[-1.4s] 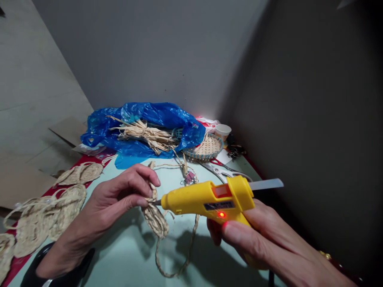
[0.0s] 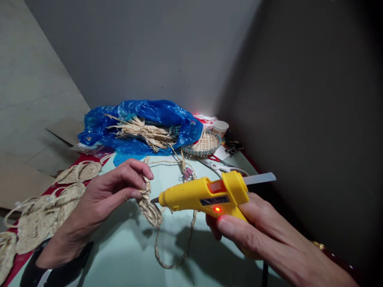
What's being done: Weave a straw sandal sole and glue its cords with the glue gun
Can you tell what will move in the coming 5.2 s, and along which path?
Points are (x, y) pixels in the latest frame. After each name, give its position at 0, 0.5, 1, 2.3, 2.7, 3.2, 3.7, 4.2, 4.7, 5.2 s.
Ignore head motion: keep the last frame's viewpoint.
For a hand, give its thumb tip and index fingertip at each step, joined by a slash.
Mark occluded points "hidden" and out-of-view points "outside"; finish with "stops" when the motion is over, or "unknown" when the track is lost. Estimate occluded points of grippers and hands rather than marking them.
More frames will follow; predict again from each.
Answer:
yellow hot glue gun: (211, 196) (212, 197) (212, 197) (210, 197) (233, 182) (239, 204) stops
small woven straw sole: (149, 208) (147, 206) (146, 205) (142, 198) (141, 174) (138, 173) (154, 181) (171, 190) (175, 193) (175, 195)
braided straw cord: (182, 258) (182, 258) (182, 258) (182, 258) (182, 258) (182, 258) (182, 258) (182, 258) (185, 251) (185, 253)
left hand: (144, 186)/(144, 194) (140, 185)/(141, 192) (140, 184)/(141, 191) (135, 181)/(134, 184) (135, 164)/(131, 167) (136, 162)/(131, 166) (153, 172)/(148, 172) (166, 181)/(165, 179) (173, 189)/(175, 185) (172, 190)/(172, 185)
right hand: (214, 209)/(211, 227) (214, 209)/(207, 227) (213, 212)/(214, 234) (218, 215)/(227, 238) (237, 184)/(225, 210) (237, 201)/(238, 225) (178, 191)/(176, 201) (186, 180)/(185, 194) (186, 182)/(187, 199) (186, 183)/(188, 200)

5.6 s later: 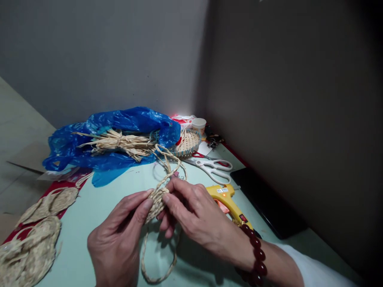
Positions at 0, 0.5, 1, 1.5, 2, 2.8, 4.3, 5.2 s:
small woven straw sole: (154, 204) (151, 211) (150, 212) (151, 213) (154, 221) (152, 225) (156, 190) (157, 192)
braided straw cord: (174, 261) (176, 262) (175, 260) (175, 260) (176, 255) (174, 261) (175, 270) (173, 283)
left hand: (152, 201)/(150, 195) (153, 201)/(151, 197) (149, 202)/(147, 197) (156, 203)/(155, 200) (160, 207)/(159, 208) (163, 208)/(155, 188) (124, 189)/(125, 187) (155, 213)/(153, 229)
right hand: (160, 193)/(166, 207) (161, 195)/(163, 212) (159, 198)/(163, 219) (172, 194)/(172, 194) (178, 209)/(168, 214) (168, 235)/(160, 210) (173, 201)/(171, 186) (176, 201)/(175, 190)

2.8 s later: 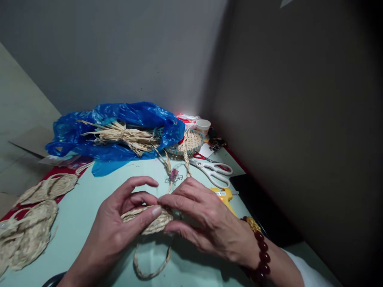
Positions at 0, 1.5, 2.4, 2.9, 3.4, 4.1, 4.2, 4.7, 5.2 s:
small woven straw sole: (150, 219) (156, 185) (158, 187) (154, 194) (155, 198) (151, 206) (148, 213) (136, 227) (156, 221)
braided straw cord: (168, 257) (168, 265) (165, 270) outside (150, 281) stops
left hand: (161, 203)/(155, 184) (125, 181)/(126, 179) (154, 208)/(149, 223) (129, 223)/(137, 223) (41, 282)/outside unknown
right hand: (165, 230)/(158, 205) (172, 198)/(171, 183) (175, 198)/(175, 187) (175, 207)/(173, 192) (176, 210)/(174, 194) (176, 218)/(172, 203) (176, 226)/(171, 209) (159, 252)/(158, 235) (166, 218)/(166, 218)

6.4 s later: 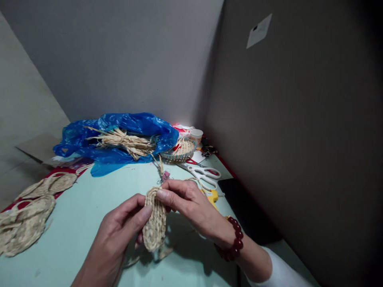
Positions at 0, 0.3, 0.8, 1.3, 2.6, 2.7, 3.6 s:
small woven straw sole: (154, 219) (143, 209) (141, 204) (132, 219) (143, 216) (144, 217) (150, 210)
braided straw cord: (164, 253) (164, 253) (164, 253) (164, 253) (164, 253) (164, 253) (146, 253)
left hand: (156, 205)/(157, 200) (145, 202)/(144, 198) (141, 197)/(140, 192) (142, 201)/(136, 207) (143, 199)/(149, 207) (145, 203)/(150, 212) (147, 208)/(151, 202)
right hand: (158, 189)/(166, 207) (149, 203)/(154, 216) (148, 201)/(145, 217) (141, 222)/(166, 234) (150, 207)/(156, 221) (151, 206)/(157, 220) (161, 204)/(156, 204)

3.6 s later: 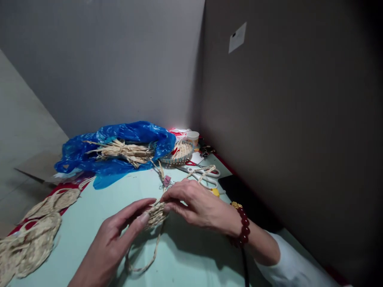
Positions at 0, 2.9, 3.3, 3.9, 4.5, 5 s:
small woven straw sole: (154, 214) hidden (138, 234) (146, 225) (67, 217) (91, 208)
braided straw cord: (154, 255) (214, 203) (219, 219) (208, 201) (163, 134) (168, 140)
right hand: (165, 208)/(159, 208) (165, 198)/(155, 213) (169, 205)/(150, 228) (158, 205)/(151, 208) (161, 112)/(157, 114) (168, 129)/(169, 126)

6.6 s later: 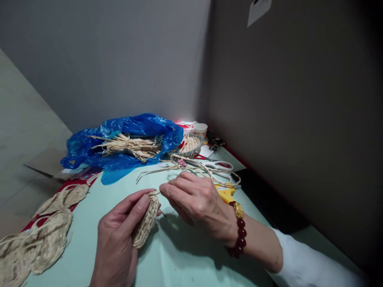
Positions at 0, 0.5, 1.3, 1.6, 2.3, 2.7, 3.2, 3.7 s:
small woven straw sole: (147, 220) (146, 219) (155, 215) (162, 200) (167, 189) (166, 192) (163, 198) (159, 208)
braided straw cord: (206, 170) (202, 175) (206, 172) (215, 171) (219, 168) (218, 171) (214, 169) (210, 173)
left hand: (152, 194)/(148, 190) (149, 193)/(144, 189) (157, 190)/(154, 187) (138, 183)/(134, 187) (139, 182)/(139, 184) (113, 194)/(112, 203) (102, 194)/(109, 188) (145, 183)/(153, 177)
right hand: (167, 192)/(165, 198) (155, 204)/(154, 200) (163, 193)/(159, 196) (171, 181)/(173, 187) (173, 171)/(173, 168) (173, 173)/(174, 177) (171, 181)/(172, 186) (166, 187)/(166, 192)

